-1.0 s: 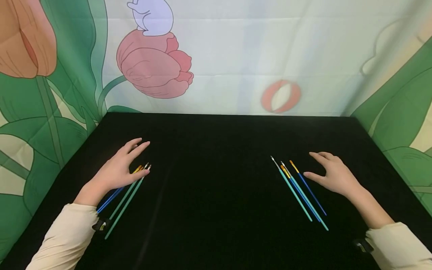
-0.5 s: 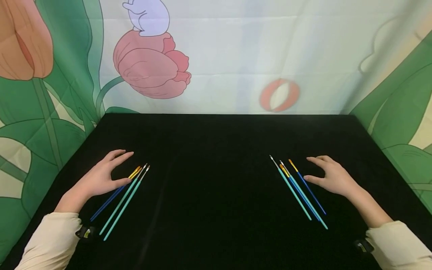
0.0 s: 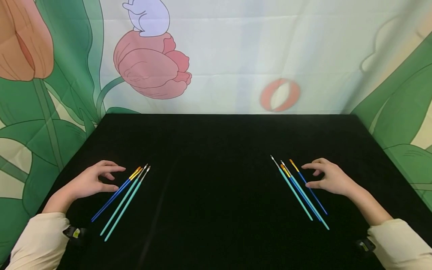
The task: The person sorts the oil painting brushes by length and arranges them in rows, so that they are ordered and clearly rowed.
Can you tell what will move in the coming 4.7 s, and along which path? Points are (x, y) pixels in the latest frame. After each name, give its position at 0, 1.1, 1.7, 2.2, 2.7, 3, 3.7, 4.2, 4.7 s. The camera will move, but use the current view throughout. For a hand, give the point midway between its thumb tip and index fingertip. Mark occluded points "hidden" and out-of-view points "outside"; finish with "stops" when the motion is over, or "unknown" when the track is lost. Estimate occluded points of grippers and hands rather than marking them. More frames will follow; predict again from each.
blue paintbrush with gold ferrule: (116, 194) (117, 193) (117, 195) (116, 192) (121, 182) (124, 176) (140, 160) (153, 151) (164, 146)
blue paintbrush with gold ferrule: (308, 186) (309, 186) (311, 189) (313, 188) (308, 181) (303, 173) (293, 164) stops
right hand: (297, 173) (297, 180) (300, 180) (301, 179) (297, 171) (293, 165) (284, 157) stops

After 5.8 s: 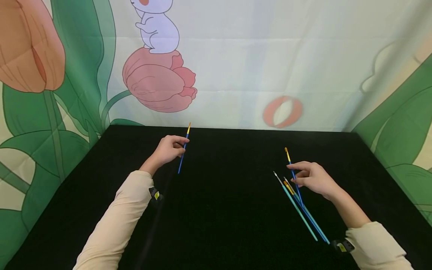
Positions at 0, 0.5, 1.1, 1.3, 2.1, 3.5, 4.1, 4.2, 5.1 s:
blue paintbrush with gold ferrule: (184, 148) (186, 145) (189, 145) (190, 145) (197, 145) (207, 148) stops
blue paintbrush with gold ferrule: (294, 178) (295, 178) (294, 178) (294, 178) (294, 177) (285, 172) (274, 166) (273, 165) (260, 160)
left hand: (189, 145) (191, 142) (193, 142) (194, 142) (201, 142) (209, 146) (210, 149) stops
right hand: (285, 171) (285, 171) (285, 171) (285, 171) (285, 171) (277, 167) (267, 161) (266, 160) (254, 156)

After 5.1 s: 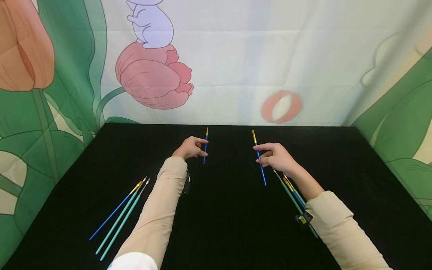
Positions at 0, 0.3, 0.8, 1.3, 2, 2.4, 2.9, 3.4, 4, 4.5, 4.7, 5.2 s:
blue paintbrush with gold ferrule: (259, 157) (255, 157) (249, 155) (243, 154) (236, 152) (234, 149) (231, 145) (227, 143) (222, 143) (219, 144) stops
right hand: (253, 153) (248, 152) (245, 151) (238, 149) (232, 147) (231, 144) (228, 140) (225, 139) (220, 139) (216, 139) stops

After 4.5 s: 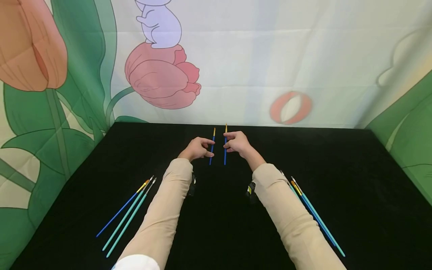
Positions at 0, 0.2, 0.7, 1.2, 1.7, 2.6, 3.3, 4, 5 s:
blue paintbrush with gold ferrule: (225, 145) (225, 144) (223, 145) (215, 147) stops
left hand: (214, 148) (214, 148) (214, 148) (214, 148) (212, 145) (209, 143) (205, 145) (197, 153) (179, 160)
right hand: (223, 140) (224, 140) (222, 141) (221, 141) (231, 139) (248, 139) (257, 146) (269, 155) (285, 170)

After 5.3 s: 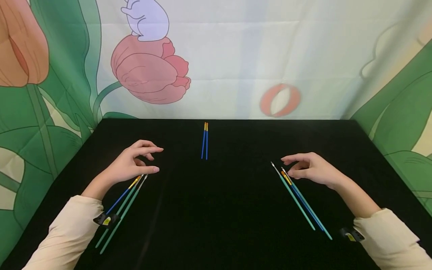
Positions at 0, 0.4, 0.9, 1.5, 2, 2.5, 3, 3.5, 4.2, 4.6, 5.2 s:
left hand: (165, 158) (156, 161) (143, 172) (129, 185) (127, 192) stops
right hand: (280, 164) (287, 168) (294, 177) (297, 179) (296, 182) (290, 188) stops

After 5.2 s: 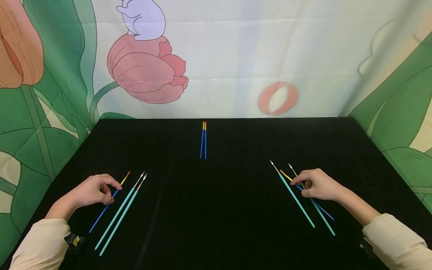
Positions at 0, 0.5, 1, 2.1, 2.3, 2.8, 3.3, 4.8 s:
blue paintbrush with gold ferrule: (110, 202) (109, 202) (109, 201) (119, 182) (122, 180) (132, 173) (141, 165) (157, 143)
blue paintbrush with gold ferrule: (306, 195) (306, 194) (306, 189) (300, 179) (299, 179) (296, 177) (295, 177) (289, 175)
left hand: (124, 190) (123, 189) (123, 188) (132, 172) (135, 169) (142, 163) (151, 156) (165, 135)
right hand: (289, 185) (289, 185) (292, 179) (288, 169) (287, 168) (285, 167) (283, 167) (278, 164)

